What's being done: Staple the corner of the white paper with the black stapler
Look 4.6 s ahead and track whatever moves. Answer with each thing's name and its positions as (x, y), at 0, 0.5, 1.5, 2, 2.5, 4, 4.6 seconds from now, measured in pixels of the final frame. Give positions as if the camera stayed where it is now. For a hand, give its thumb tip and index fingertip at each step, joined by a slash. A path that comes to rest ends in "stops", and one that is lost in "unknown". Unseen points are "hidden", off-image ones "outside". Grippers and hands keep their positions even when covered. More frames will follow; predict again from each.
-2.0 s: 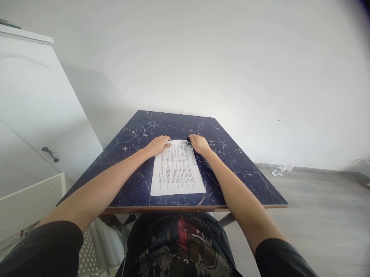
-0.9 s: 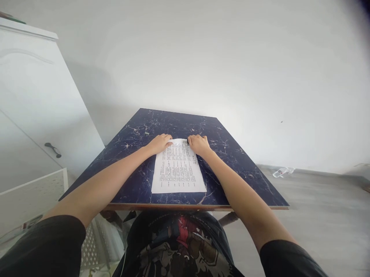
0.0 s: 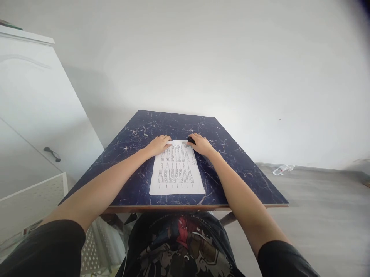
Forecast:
white printed paper: (177, 168) (177, 167) (185, 164) stops
black stapler: (191, 140) (205, 140) (189, 139) (181, 145) (183, 146) (182, 146) (180, 137)
left hand: (171, 144)/(172, 142) (171, 144)/(172, 142) (177, 156)/(180, 144) (174, 155)/(176, 140) (173, 155)/(176, 141) (171, 145)/(174, 138) (161, 125)/(172, 135)
right hand: (189, 141)/(188, 137) (206, 141)/(204, 136) (189, 141)/(189, 137) (184, 149)/(182, 144) (192, 139)/(189, 142) (186, 151)/(187, 147) (190, 139)/(185, 136)

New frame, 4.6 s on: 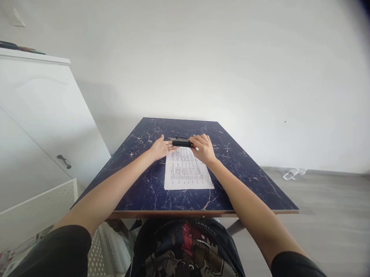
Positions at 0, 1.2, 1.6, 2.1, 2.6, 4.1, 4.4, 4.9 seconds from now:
black stapler: (183, 142) (185, 149) stops
strip of silver staples: hidden (170, 137) hidden hidden hidden (171, 142) (171, 145) hidden
left hand: (165, 132)/(176, 140) (173, 137)/(173, 133) (182, 147)/(178, 144) (159, 140)/(161, 138) (152, 145)/(155, 145) (172, 143)/(173, 142) (172, 145)/(174, 145) (171, 147)/(173, 148)
right hand: (193, 144)/(188, 141) (187, 154)/(190, 150) (187, 148)/(184, 142) (209, 140)/(209, 141) (216, 146)/(217, 142) (220, 149)/(215, 143) stops

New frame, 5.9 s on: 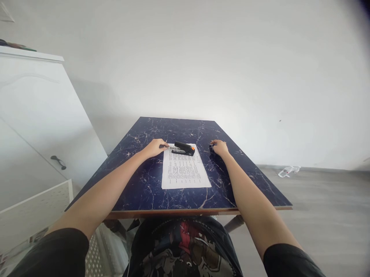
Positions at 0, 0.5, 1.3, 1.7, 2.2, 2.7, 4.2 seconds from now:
white printed paper: (184, 167) (184, 167) (184, 167) (184, 167) (184, 167) (216, 168) (216, 167)
black stapler: (184, 148) (183, 148) (183, 148) (183, 148) (184, 149) (214, 150) (216, 150)
left hand: (167, 148)/(169, 147) (167, 150)/(167, 145) (174, 153)/(174, 144) (174, 150)/(173, 145) (158, 145)/(155, 140) stops
right hand: (215, 147)/(210, 143) (189, 150)/(189, 144) (187, 155)/(186, 147) (186, 155)/(183, 146) (187, 155)/(186, 148) (217, 156)/(214, 150) (227, 145)/(226, 143)

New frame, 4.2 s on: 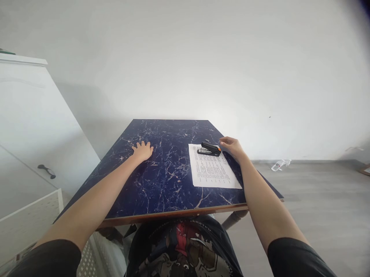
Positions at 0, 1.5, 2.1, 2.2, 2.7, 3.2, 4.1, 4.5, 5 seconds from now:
white printed paper: (212, 166) (138, 176) (140, 176) (140, 176) (140, 176) (140, 176) (138, 177) (171, 170) (179, 170)
black stapler: (210, 149) (145, 154) (145, 154) (145, 154) (145, 154) (145, 154) (143, 154) (172, 151) (177, 150)
left hand: (153, 146)/(149, 143) (121, 144)/(114, 149) unknown
right hand: (220, 143)/(220, 142) (147, 162)/(146, 153) (200, 142)/(199, 140) (192, 143)/(189, 141) (170, 148)/(163, 142) (164, 146)/(161, 145) (146, 161)/(146, 151) (175, 157)/(173, 149) (176, 152)/(173, 143)

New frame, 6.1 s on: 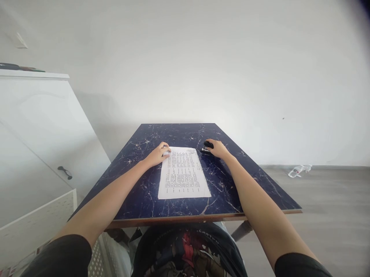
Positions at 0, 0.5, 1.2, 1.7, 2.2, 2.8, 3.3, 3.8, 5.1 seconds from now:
black stapler: (208, 147) (206, 148) (203, 149) (201, 149) (200, 150) (199, 150) (199, 149) (198, 149) (208, 147)
left hand: (169, 156)/(171, 153) (167, 151)/(167, 147) (167, 150)/(167, 146) (169, 152)/(169, 149) (169, 151)/(169, 149) (169, 151)/(169, 149) (170, 151)/(170, 149) (171, 152)/(169, 149) (171, 165)/(175, 158)
right hand: (207, 148)/(205, 141) (203, 147)/(201, 143) (200, 148)/(198, 145) (198, 150)/(195, 146) (197, 146)/(194, 147) (196, 147)/(193, 148) (195, 148)/(193, 149) (193, 151)/(192, 153) (210, 150)/(211, 146)

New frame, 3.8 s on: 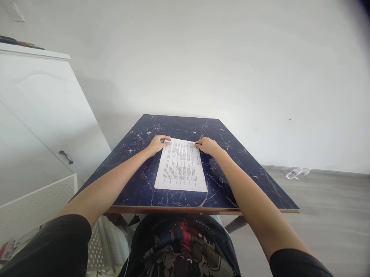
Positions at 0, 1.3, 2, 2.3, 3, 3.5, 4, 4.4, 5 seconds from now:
black stapler: (199, 144) (211, 142) (189, 145) stops
left hand: (172, 144)/(171, 141) (172, 157)/(177, 150) (175, 153)/(175, 146) (175, 153)/(176, 147) (175, 153)/(176, 147) (175, 153)/(176, 147) (174, 153)/(176, 147) (175, 153)/(179, 147) (172, 149)/(174, 144)
right hand: (195, 145)/(194, 147) (212, 145)/(214, 141) (189, 148)/(189, 143) (188, 149)/(187, 144) (198, 141)/(193, 144) (195, 141)/(193, 143) (195, 142)/(192, 143) (194, 142)/(193, 143) (188, 150)/(191, 146)

